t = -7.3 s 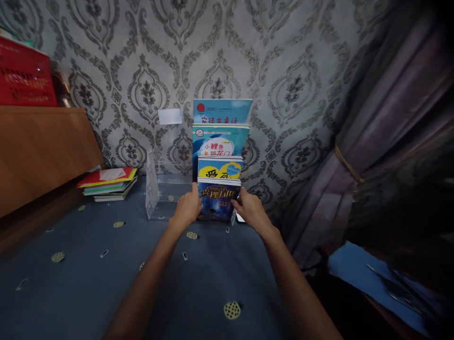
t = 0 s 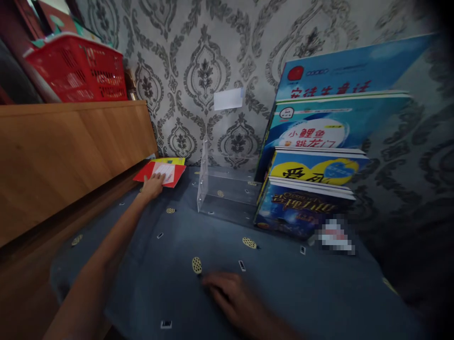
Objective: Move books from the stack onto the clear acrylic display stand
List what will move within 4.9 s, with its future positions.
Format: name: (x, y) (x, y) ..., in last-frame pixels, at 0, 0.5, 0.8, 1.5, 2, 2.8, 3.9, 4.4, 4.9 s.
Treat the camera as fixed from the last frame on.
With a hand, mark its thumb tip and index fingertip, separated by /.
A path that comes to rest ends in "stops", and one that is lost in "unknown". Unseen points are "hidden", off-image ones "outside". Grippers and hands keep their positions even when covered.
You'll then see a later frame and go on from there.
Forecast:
red picture puzzle book: (160, 173) (160, 197) (162, 214) (165, 223) (187, 258) (256, 316) (273, 324) (276, 323) (276, 321)
left hand: (161, 184)/(166, 175) (156, 211)/(165, 203) (156, 230)/(168, 220) (156, 215)/(152, 208) (171, 237)/(167, 224) (212, 258)/(222, 251) (214, 259)/(228, 250) outside/(216, 338) (197, 318)/(219, 318)
right hand: (211, 288)/(197, 285) (209, 289)/(197, 286) (209, 290)/(195, 287) (211, 286)/(198, 282) (218, 312)/(207, 307) outside/(220, 308) outside/(202, 326) (227, 317)/(217, 316) (226, 317)/(216, 313)

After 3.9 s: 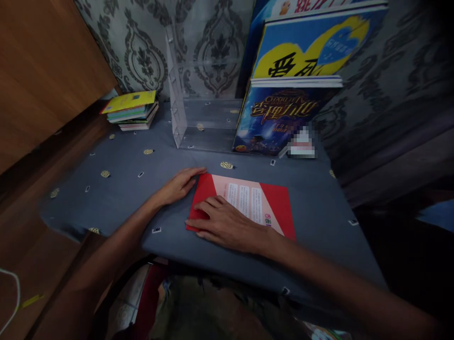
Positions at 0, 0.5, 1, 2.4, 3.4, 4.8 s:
red picture puzzle book: (241, 211) (244, 209) (243, 208) (242, 211) (241, 213) (253, 214)
left hand: (195, 180)/(207, 171) (177, 233)/(196, 226) (181, 219)/(199, 216) (201, 183)/(211, 177) (203, 184)/(209, 177) (287, 213)/(298, 211)
right hand: (196, 233)/(186, 224) (205, 214)/(198, 216) (205, 214)/(198, 214) (201, 207)/(204, 185) (254, 208)/(256, 188) (317, 185)/(291, 176)

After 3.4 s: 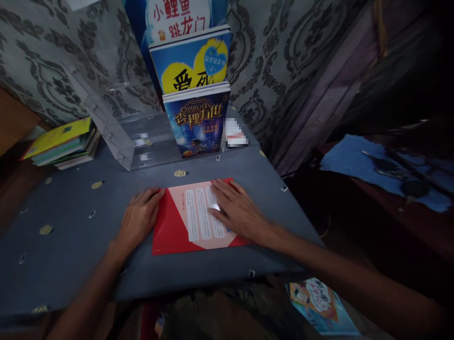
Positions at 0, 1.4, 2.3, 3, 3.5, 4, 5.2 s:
red picture puzzle book: (201, 216) (206, 216) (207, 215) (204, 214) (201, 214) (195, 194) (209, 204)
left hand: (158, 202)/(165, 193) (233, 202)/(243, 196) (234, 196)/(235, 194) (191, 248)/(214, 223) (185, 221)/(192, 216) (168, 188)/(170, 175) (174, 189)/(179, 180)
right hand: (209, 208)/(207, 188) (242, 173)/(226, 170) (241, 177)/(230, 171) (234, 187)/(223, 186) (255, 170)/(233, 184) (233, 172)/(226, 170) (165, 197)/(161, 175)

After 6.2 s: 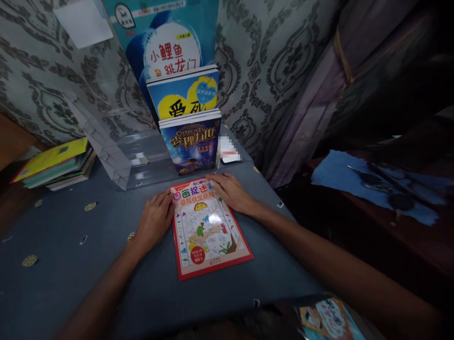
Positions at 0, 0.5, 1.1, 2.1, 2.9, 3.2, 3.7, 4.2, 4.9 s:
red picture puzzle book: (207, 226) (205, 224) (203, 225) (204, 223) (204, 207) (204, 210) stops
left hand: (173, 204)/(176, 196) (208, 194)/(214, 185) (214, 200)/(225, 196) (231, 259)/(249, 256) (228, 249)/(244, 240) (231, 254)/(242, 239) (190, 233)/(196, 228) (169, 272)/(183, 259) (182, 265)/(186, 261)
right hand: (209, 182)/(201, 179) (216, 166)/(207, 170) (216, 167)/(207, 170) (214, 173)/(207, 175) (210, 185)/(203, 184) (211, 186)/(204, 186) (208, 246)/(194, 229) (178, 316)/(178, 266) (241, 285)/(232, 249)

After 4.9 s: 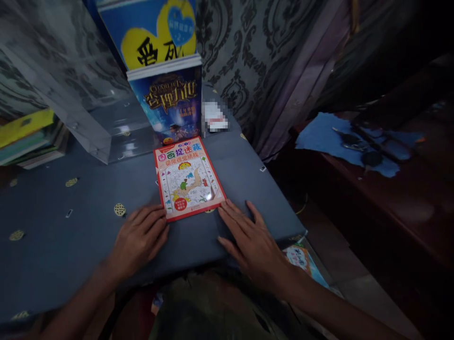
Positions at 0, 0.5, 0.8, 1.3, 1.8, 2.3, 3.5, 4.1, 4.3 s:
left hand: (167, 225)/(171, 222) (209, 179)/(211, 166) (199, 164)/(197, 152) (169, 163)/(169, 153) (170, 161)/(169, 153) (188, 170)/(193, 161) (178, 173)/(184, 169) (156, 160)/(152, 150) (160, 160)/(159, 158)
right hand: (221, 237)/(213, 208) (228, 228)/(217, 214) (230, 226)/(218, 214) (176, 173)/(164, 163) (193, 152)/(188, 144) (198, 150)/(190, 145) (199, 175)/(196, 163) stops

